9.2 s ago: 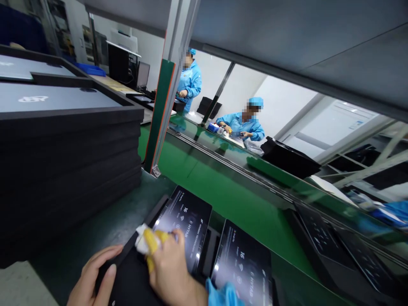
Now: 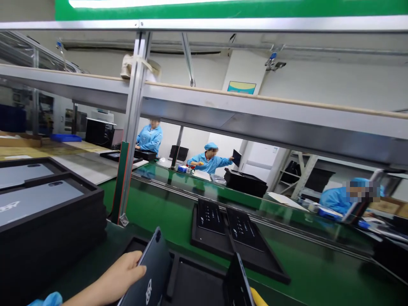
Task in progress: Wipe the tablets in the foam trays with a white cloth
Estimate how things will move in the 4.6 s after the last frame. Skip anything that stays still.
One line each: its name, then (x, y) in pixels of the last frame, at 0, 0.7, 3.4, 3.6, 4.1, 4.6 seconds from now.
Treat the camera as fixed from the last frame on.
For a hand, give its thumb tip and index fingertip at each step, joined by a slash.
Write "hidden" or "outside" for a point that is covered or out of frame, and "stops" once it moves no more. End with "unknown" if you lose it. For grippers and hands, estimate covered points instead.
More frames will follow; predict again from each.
grey-backed tablet: (150, 274) (162, 253) (161, 274) (168, 270) (150, 278) (137, 284)
grey-backed tablet: hidden (207, 252) hidden (211, 281) (236, 297) (206, 298)
left hand: (148, 266)/(140, 271) (174, 234)/(166, 234) (155, 282)/(156, 282) (159, 281)/(160, 276) unknown

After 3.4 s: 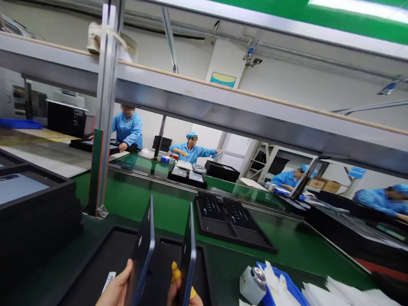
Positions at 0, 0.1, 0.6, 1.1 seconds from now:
grey-backed tablet: (143, 253) (149, 250) (133, 259) (120, 267)
grey-backed tablet: hidden (187, 252) (206, 260) (183, 266)

